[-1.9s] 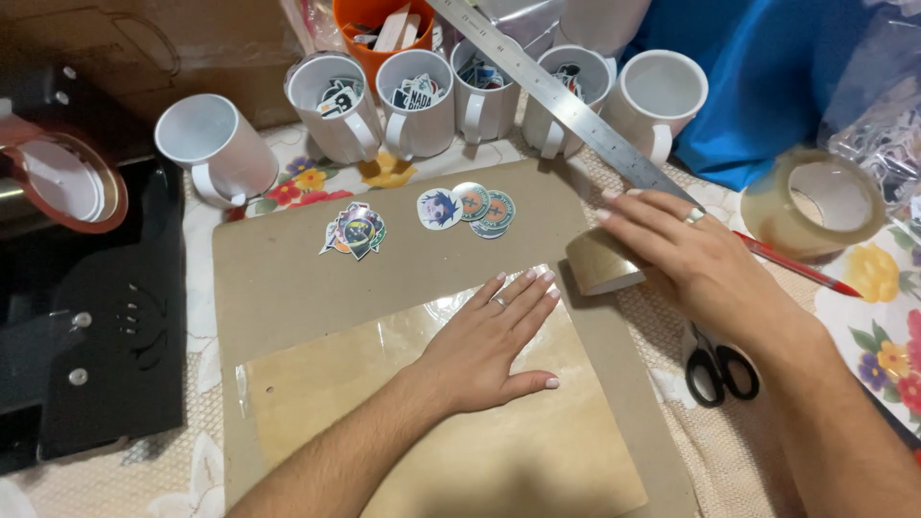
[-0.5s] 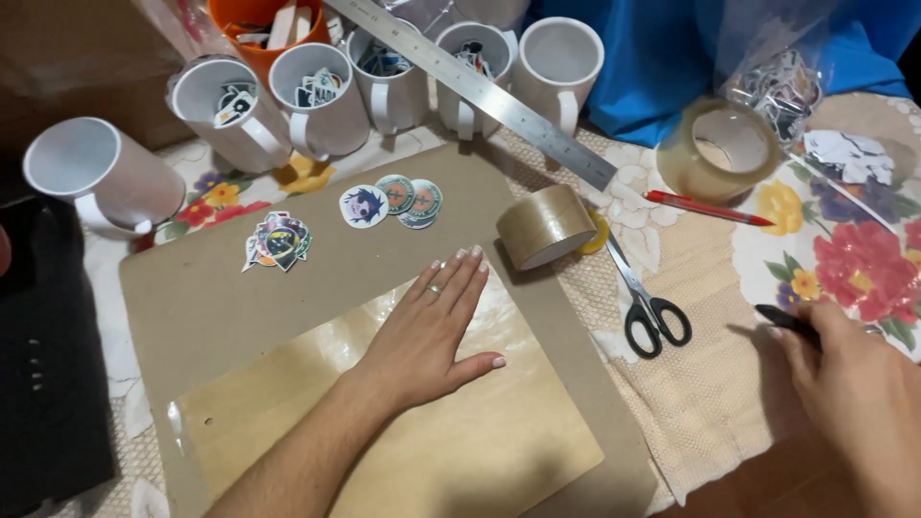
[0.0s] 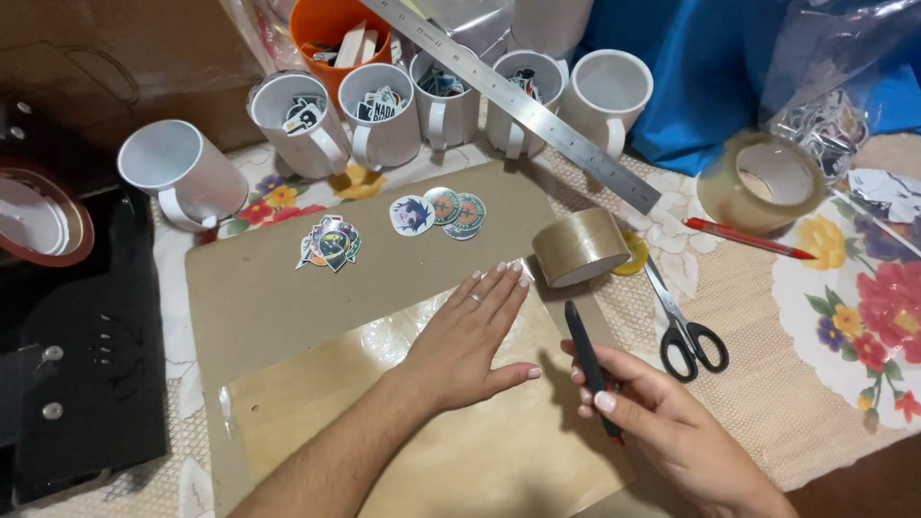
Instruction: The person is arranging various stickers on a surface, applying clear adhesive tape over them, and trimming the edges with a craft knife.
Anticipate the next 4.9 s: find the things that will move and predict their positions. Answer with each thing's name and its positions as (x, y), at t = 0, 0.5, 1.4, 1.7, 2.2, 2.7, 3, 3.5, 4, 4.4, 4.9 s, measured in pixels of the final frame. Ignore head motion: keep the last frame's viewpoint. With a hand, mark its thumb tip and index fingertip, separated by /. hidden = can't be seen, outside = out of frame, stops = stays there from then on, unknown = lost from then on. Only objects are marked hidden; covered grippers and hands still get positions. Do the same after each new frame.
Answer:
tan roll of clear packing tape: (581, 246) (581, 246) (571, 250) (583, 243) (578, 245) (578, 245) (578, 245) (578, 245) (578, 245) (578, 245) (596, 229)
black craft knife: (591, 371) (582, 330) (613, 235) (620, 220) (582, 317) (556, 312) (552, 300) (552, 299) (575, 334) (655, 278) (619, 202)
left hand: (537, 372)/(525, 285) (536, 373)/(523, 285) (541, 377)/(538, 286) (542, 376)/(538, 286) (539, 373)/(548, 295) (519, 351)/(514, 289) (524, 351)/(525, 269) (533, 355)/(525, 270) (540, 358)/(527, 284) (542, 363)/(532, 290) (540, 364)/(534, 293)
right hand: (599, 396)/(570, 345) (601, 363)/(578, 353) (612, 261)/(631, 241) (631, 251)/(641, 250) (601, 351)/(603, 299) (567, 350)/(565, 321) (574, 336)/(555, 297) (575, 337)/(556, 298) (606, 379)/(581, 340) (636, 286)/(636, 249) (642, 229)/(591, 178)

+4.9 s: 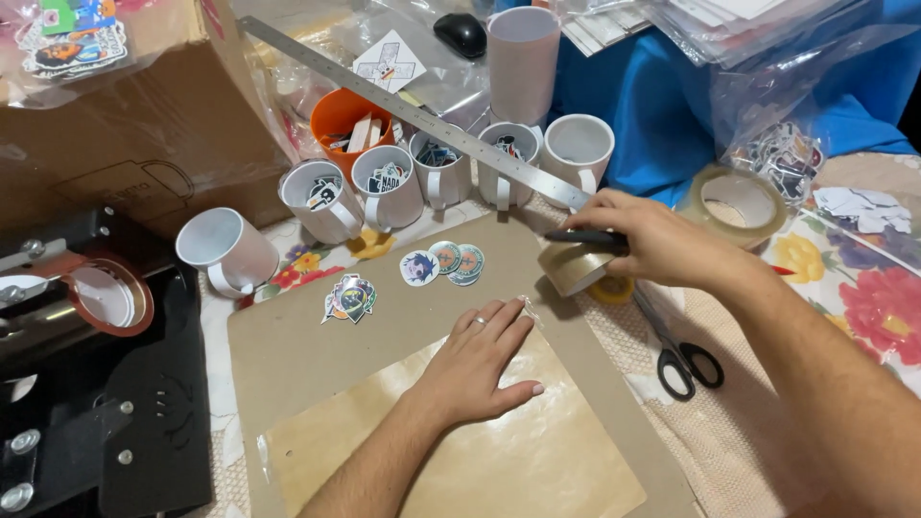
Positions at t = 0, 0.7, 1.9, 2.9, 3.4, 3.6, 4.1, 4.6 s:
tan roll of clear packing tape: (578, 263) (647, 276) (563, 282) (535, 392) (528, 397) (527, 397) (508, 406) (491, 429)
black craft knife: (591, 237) (707, 263) (598, 276) (587, 356) (584, 374) (580, 377) (563, 399) (536, 430)
left hand: (541, 390)/(531, 326) (499, 375)/(480, 295) (336, 449)/(259, 418) (429, 431)/(462, 401) (457, 433)/(456, 413) (457, 429)/(455, 420) (435, 424)/(434, 430) (424, 448)/(424, 454)
right hand: (615, 259)/(565, 220) (691, 293)/(667, 242) (578, 315)/(579, 279) (540, 409)/(551, 351) (542, 410)/(550, 363) (538, 406)/(545, 365) (537, 411)/(529, 388) (508, 456)/(504, 414)

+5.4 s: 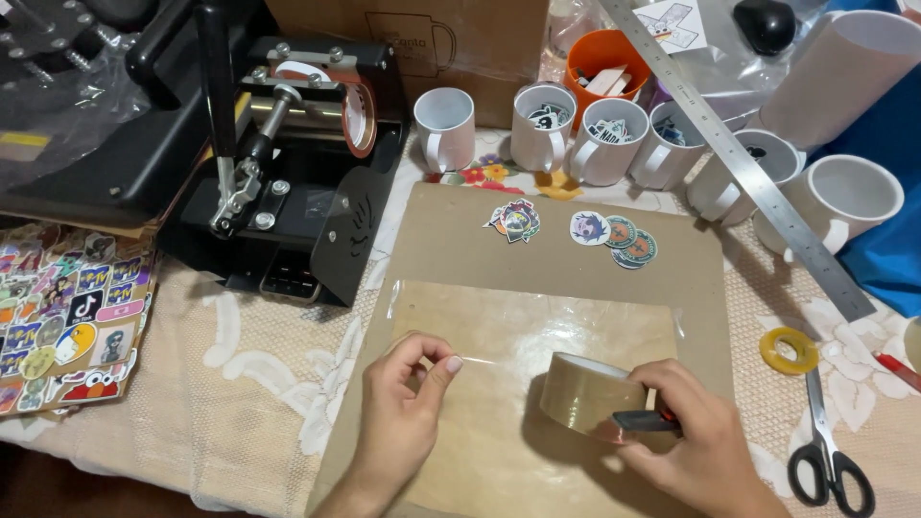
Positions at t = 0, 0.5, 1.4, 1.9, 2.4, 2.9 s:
tan roll of clear packing tape: (593, 397) (599, 406) hidden hidden (797, 407) (775, 394)
black craft knife: (646, 420) (646, 421) hidden hidden hidden (871, 402)
left hand: (454, 359)/(454, 372) (356, 363)/(359, 369) (379, 353)/(378, 350) (385, 344)/(384, 344) (379, 341)/(378, 348) (373, 343)/(370, 347)
right hand: (608, 430)/(629, 392) (626, 447)/(637, 396) unknown

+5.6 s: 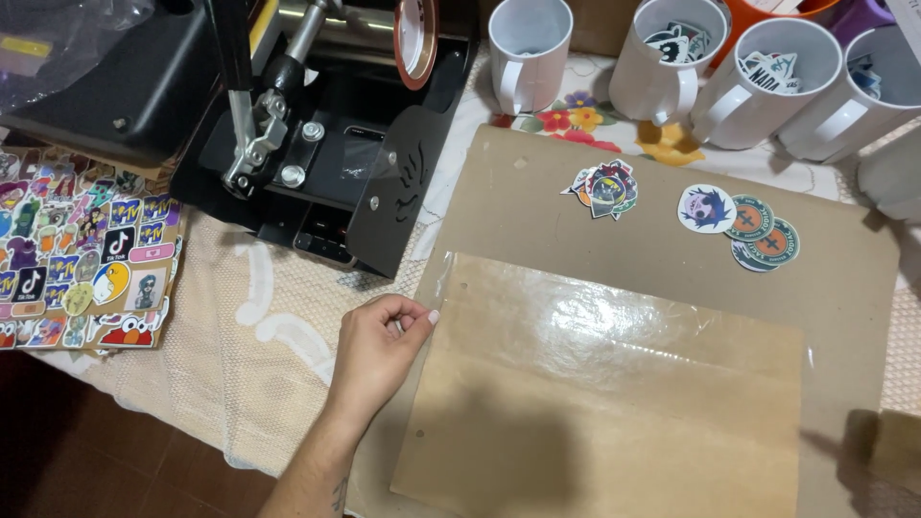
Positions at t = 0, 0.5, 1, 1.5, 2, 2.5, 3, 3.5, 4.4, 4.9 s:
tan roll of clear packing tape: hidden hidden outside outside (915, 463) (908, 446) (902, 459) (881, 446) (894, 453) (895, 444)
black craft knife: hidden hidden outside outside outside (896, 415) (886, 427) (854, 412) (870, 420) (860, 407)
left hand: (429, 322)/(428, 323) (428, 320)/(427, 320) (428, 320)/(424, 326) (428, 320)/(424, 326) (428, 319)/(423, 326) (426, 320)/(421, 325) (426, 321)/(422, 328) (432, 327)/(416, 320) (608, 490)/(634, 380) (710, 510)/(750, 419)

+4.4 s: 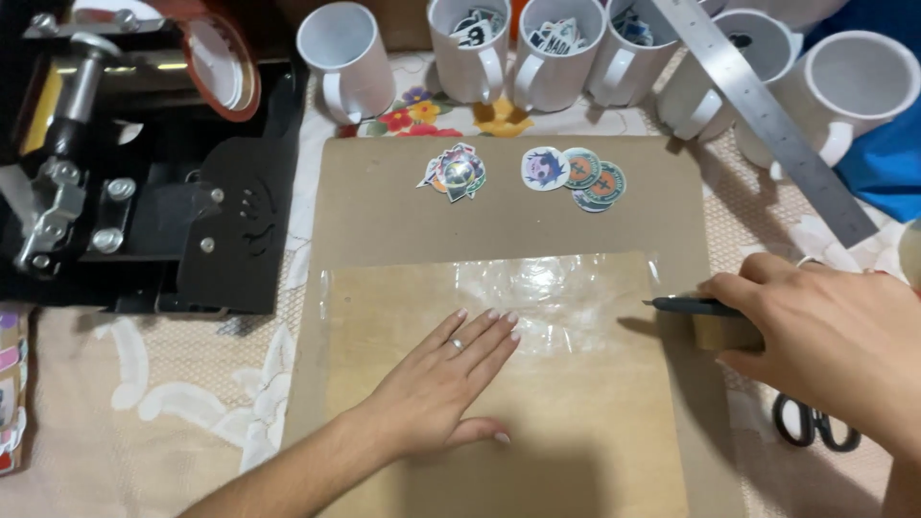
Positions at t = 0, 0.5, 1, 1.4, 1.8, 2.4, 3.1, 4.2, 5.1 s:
tan roll of clear packing tape: (730, 328) (722, 320) (741, 317) (751, 250) stops
black craft knife: (705, 307) (689, 298) (725, 300) (765, 355) (689, 355) (675, 338) (823, 423) (842, 273) (513, 269)
left hand: (512, 439)/(514, 333) (593, 425)/(613, 336) (636, 421)/(664, 322) (641, 428)/(664, 331) (643, 431)/(669, 332) (638, 431)/(664, 330) (638, 434)/(662, 332) (487, 402)/(492, 311) (426, 423)/(437, 336)
right hand: (729, 347)/(724, 299) (716, 334)/(729, 308) (747, 359)/(733, 275) (785, 413)/(790, 340) (681, 405)/(693, 351) (668, 388)/(680, 332) (818, 462)/(832, 404) (748, 297)/(824, 233) (490, 304)/(533, 306)

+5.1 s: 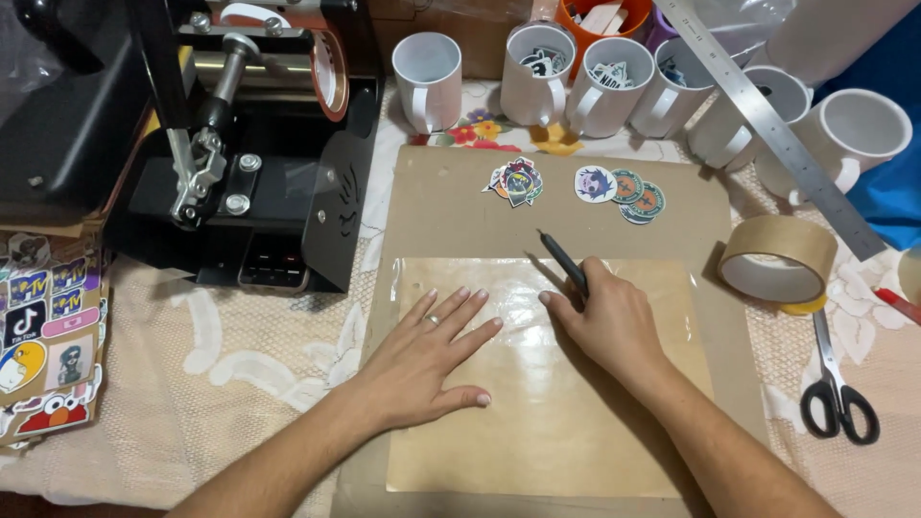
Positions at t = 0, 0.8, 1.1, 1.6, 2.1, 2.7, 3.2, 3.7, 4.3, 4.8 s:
black craft knife: (568, 268) (623, 281) (628, 301) (622, 315) (633, 323) (691, 295) (631, 296) (720, 321) (571, 317) (554, 291)
left hand: (491, 399)/(499, 323) (452, 405)/(457, 329) (523, 409)/(526, 332) (557, 377)/(559, 317) (554, 375)/(561, 311) (560, 360)/(558, 312) (528, 364)/(543, 332) (454, 402)/(458, 318) (493, 402)/(496, 333) (471, 361)/(475, 332)
right hand: (546, 298)/(584, 302) (600, 311)/(638, 311) (634, 319)/(635, 303) (625, 331)/(624, 313) (634, 333)/(634, 309) (660, 311)/(655, 303) (613, 303)/(596, 278) (697, 324)/(695, 320) (541, 336)/(559, 339) (528, 312)/(550, 322)

